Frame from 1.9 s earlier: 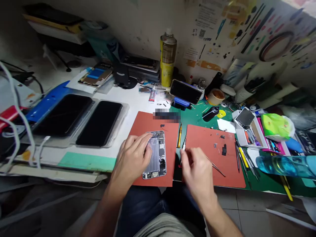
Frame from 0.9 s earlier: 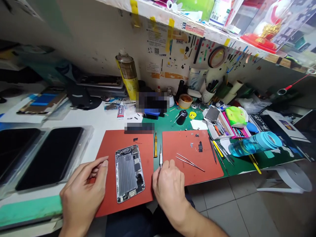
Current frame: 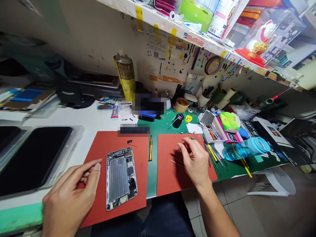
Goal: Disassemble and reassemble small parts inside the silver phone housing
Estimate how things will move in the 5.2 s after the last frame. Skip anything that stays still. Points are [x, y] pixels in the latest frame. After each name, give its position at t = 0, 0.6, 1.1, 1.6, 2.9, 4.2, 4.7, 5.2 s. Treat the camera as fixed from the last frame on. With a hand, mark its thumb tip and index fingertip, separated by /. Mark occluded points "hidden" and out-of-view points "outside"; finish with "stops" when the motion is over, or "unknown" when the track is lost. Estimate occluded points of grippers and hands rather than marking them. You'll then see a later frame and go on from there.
silver screwdriver with red cap: [187, 147] [187, 134] [185, 135] [138, 152] [127, 161] [127, 162] [129, 161] [139, 156]
left hand: [98, 166]/[100, 161] [99, 166]/[101, 162] [100, 167]/[102, 162] [105, 173]/[110, 171] [103, 177]/[106, 181] [104, 176]/[106, 180] [104, 176]/[105, 170] [103, 171]/[108, 163]
right hand: [184, 144]/[182, 141] [186, 134]/[189, 128] [185, 134]/[190, 130] [132, 151]/[145, 140] [128, 158]/[136, 146] [129, 161]/[137, 149] [130, 158]/[139, 146] [136, 154]/[150, 144]

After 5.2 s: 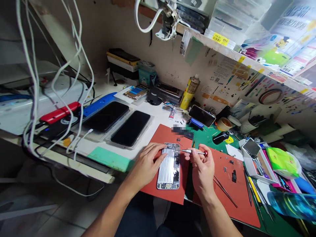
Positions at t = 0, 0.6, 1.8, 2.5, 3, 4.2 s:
silver phone housing: [169, 167] [169, 167] [169, 167] [168, 176] [166, 187] [171, 190]
silver screwdriver with red cap: [193, 152] [187, 155] [191, 154] [189, 203] [186, 216] [172, 178]
left hand: [164, 153]/[167, 148] [166, 155]/[166, 157] [159, 151]/[165, 147] [157, 158]/[167, 149] [147, 183]/[167, 167] [156, 178]/[164, 167]
right hand: [195, 149]/[201, 146] [189, 152]/[194, 148] [194, 153]/[199, 149] [198, 199]/[196, 188] [195, 209]/[190, 197] [176, 188]/[170, 184]

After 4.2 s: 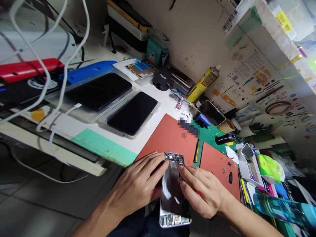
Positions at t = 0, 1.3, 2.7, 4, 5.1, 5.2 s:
silver screwdriver with red cap: [182, 180] [180, 181] hidden [173, 171] hidden hidden
left hand: [161, 176]/[169, 164] [160, 175]/[169, 163] [169, 180]/[169, 165] [168, 179]/[168, 166] [167, 178]/[167, 167] [166, 177]/[167, 168]
right hand: [187, 191]/[179, 187] [179, 191]/[172, 191] [168, 201]/[167, 187] [172, 190]/[171, 183] [170, 193]/[170, 185] [170, 194]/[170, 186]

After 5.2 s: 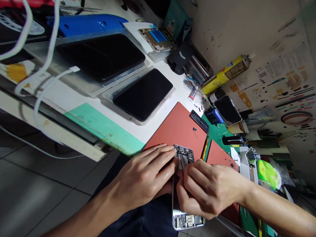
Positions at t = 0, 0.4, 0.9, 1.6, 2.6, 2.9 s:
silver phone housing: [187, 188] [186, 187] [186, 187] [184, 185] [178, 180] [180, 180]
silver screwdriver with red cap: hidden hidden hidden [229, 182] [207, 165] [208, 166]
left hand: [176, 174]/[176, 164] [177, 174]/[176, 163] [176, 173]/[176, 162] [164, 166]/[180, 162] [159, 213]/[183, 166] [164, 224]/[181, 166]
right hand: [181, 194]/[179, 185] [182, 193]/[180, 186] [181, 191]/[181, 187] [231, 202]/[230, 207] [211, 168]/[204, 169] [213, 172]/[204, 172]

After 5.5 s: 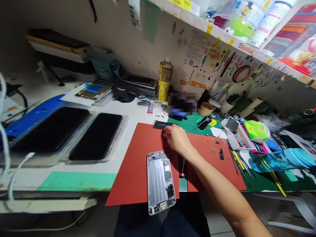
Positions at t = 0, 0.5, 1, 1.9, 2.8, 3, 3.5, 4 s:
small black phone part: [163, 132] [162, 135] [155, 149] [154, 152] [151, 157] stops
right hand: [166, 134]/[163, 134] [166, 136]/[163, 137] [158, 148]/[157, 151] [159, 150]/[156, 154] [156, 154]/[154, 158] [157, 154]/[156, 158] [155, 153]/[154, 155] [156, 154]/[151, 156]

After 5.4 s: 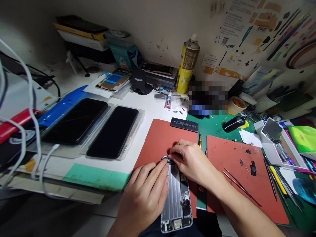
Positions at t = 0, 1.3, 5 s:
right hand: [170, 155]/[167, 156] [170, 155]/[166, 157] [250, 137]/[257, 131]

